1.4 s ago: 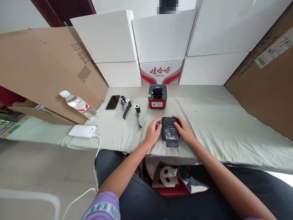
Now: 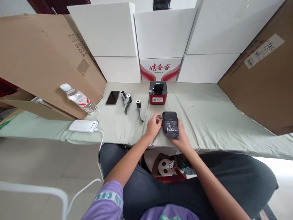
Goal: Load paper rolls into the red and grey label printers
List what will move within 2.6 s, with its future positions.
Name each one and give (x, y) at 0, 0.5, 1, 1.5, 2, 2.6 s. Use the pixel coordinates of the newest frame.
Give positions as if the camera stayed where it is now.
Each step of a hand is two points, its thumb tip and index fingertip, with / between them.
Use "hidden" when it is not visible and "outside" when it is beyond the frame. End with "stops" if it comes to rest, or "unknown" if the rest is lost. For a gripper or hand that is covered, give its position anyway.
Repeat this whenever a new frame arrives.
right hand: (167, 135)/(178, 118) (163, 128)/(178, 116) (165, 150)/(165, 143) (189, 118)/(190, 118) (177, 99)/(178, 101) (177, 100)/(177, 101)

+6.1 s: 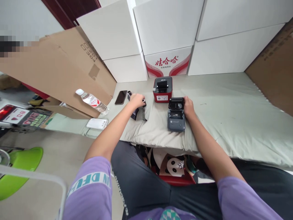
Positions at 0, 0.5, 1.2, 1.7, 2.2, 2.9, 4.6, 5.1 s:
grey label printer: (176, 117) (176, 117) (176, 120) (176, 121) (175, 121) (176, 120) (187, 92) (189, 92)
black paper roll with creased tail: (143, 103) (158, 89) (170, 102) (177, 109) (178, 112) (178, 124) hidden hidden
left hand: (145, 104)/(144, 101) (155, 91)/(154, 89) (176, 108)/(171, 100) (175, 114)/(176, 112) (176, 116)/(175, 115) (171, 110)/(172, 106) (157, 105)/(156, 104) (156, 91)/(157, 91)
right hand: (186, 94)/(181, 101) (187, 94)/(181, 101) (187, 94)/(181, 101) (185, 94)/(181, 101) (183, 94)/(182, 102) (180, 107)/(175, 104) (180, 94)/(193, 83) (162, 102)/(173, 88)

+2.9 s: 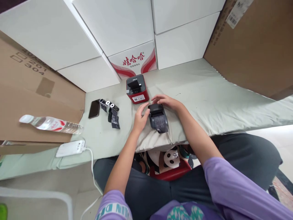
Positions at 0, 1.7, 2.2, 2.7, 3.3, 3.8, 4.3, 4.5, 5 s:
grey label printer: (158, 117) (160, 86) stops
red label printer: (137, 89) (137, 89) (139, 93) (145, 100) stops
black paper roll with long tail: hidden hidden hidden (144, 99) (145, 98) (110, 88) (92, 110) (90, 113) (97, 118)
left hand: (149, 109)/(149, 104) (134, 108)/(133, 106) (129, 93)/(131, 92) (136, 103)/(137, 98) (145, 99)/(144, 97) (117, 93)/(112, 87) (98, 111)/(95, 108) (96, 115)/(95, 109) (101, 116)/(102, 115)
right hand: (157, 104)/(152, 101) (154, 91)/(162, 77) (139, 103)/(146, 86) (144, 112)/(156, 93) (152, 104)/(157, 91) (154, 102)/(156, 91) (154, 102)/(156, 91) stops

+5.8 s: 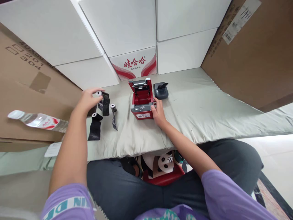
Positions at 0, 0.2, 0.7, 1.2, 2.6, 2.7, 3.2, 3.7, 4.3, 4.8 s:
red label printer: (142, 102) (143, 102) (144, 103) (143, 103) (143, 103) (143, 103) (144, 103) (141, 98) (135, 85) (135, 87)
black paper roll with white core: (103, 96) (115, 88) (142, 100) (142, 101) (145, 102) (145, 102) (145, 102) hidden hidden hidden
left hand: (104, 96)/(105, 91) (117, 91)/(113, 78) (142, 101)/(145, 98) (146, 100)/(146, 103) (138, 104)/(141, 103) (139, 102)/(141, 102) (142, 104)/(143, 100) (133, 101)/(135, 97) (127, 88)/(128, 86) (141, 102)/(142, 100)
right hand: (152, 105)/(152, 97) (152, 105)/(152, 97) (152, 104)/(152, 97) (152, 104)/(153, 97) (152, 103)/(153, 97) (152, 103)/(153, 97) (152, 103)/(153, 96) (140, 109)/(148, 91) (136, 95)/(142, 84) (155, 97)/(168, 87)

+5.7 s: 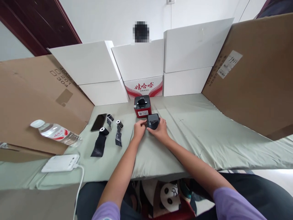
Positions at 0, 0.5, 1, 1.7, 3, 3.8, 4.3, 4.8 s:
grey label printer: (153, 122) (154, 123) (155, 122) (154, 123) (158, 127) (155, 131) (153, 131) (150, 117)
black paper roll with creased tail: hidden hidden hidden (154, 117) (156, 118) (140, 119) (126, 110) (123, 125)
left hand: (143, 126)/(149, 121) (144, 127)/(150, 122) (145, 127)/(150, 122) (145, 125)/(148, 117) (150, 121)/(151, 115) (135, 112)/(145, 115) (153, 121)/(152, 123) (155, 126)/(156, 126)
right hand: (148, 128)/(157, 117) (151, 123)/(160, 112) (150, 123)/(162, 111) (156, 117)/(157, 113) (160, 113)/(160, 115) (137, 112)/(140, 113) (124, 102)/(128, 103) (119, 116)/(126, 112)

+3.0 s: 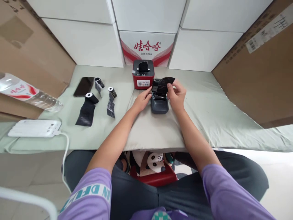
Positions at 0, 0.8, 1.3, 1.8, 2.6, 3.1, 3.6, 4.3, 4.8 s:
grey label printer: (160, 102) (157, 105) (155, 105) (154, 88) (158, 100) (159, 99) (160, 99) (162, 101) (162, 102)
black paper roll with creased tail: (162, 89) (141, 89) (123, 74) (117, 94) stops
black paper roll with long tail: (91, 98) (91, 98) (91, 98) (91, 98) (91, 98) (93, 99) (113, 68) (154, 85) (157, 87)
left hand: (151, 94)/(153, 88) (135, 78)/(146, 85) (155, 95)/(153, 97) (157, 101)/(157, 101) (153, 96)/(152, 90) (100, 90)/(97, 87) (109, 65)/(112, 70) (160, 89)/(153, 78) (161, 91)/(153, 78)
right hand: (169, 83)/(166, 87) (138, 78)/(141, 80) (120, 61)/(126, 63) (112, 80)/(121, 77) (165, 86)/(164, 84) (168, 86)/(167, 85) (167, 86)/(166, 86) (166, 85)/(165, 84) (171, 84)/(168, 86)

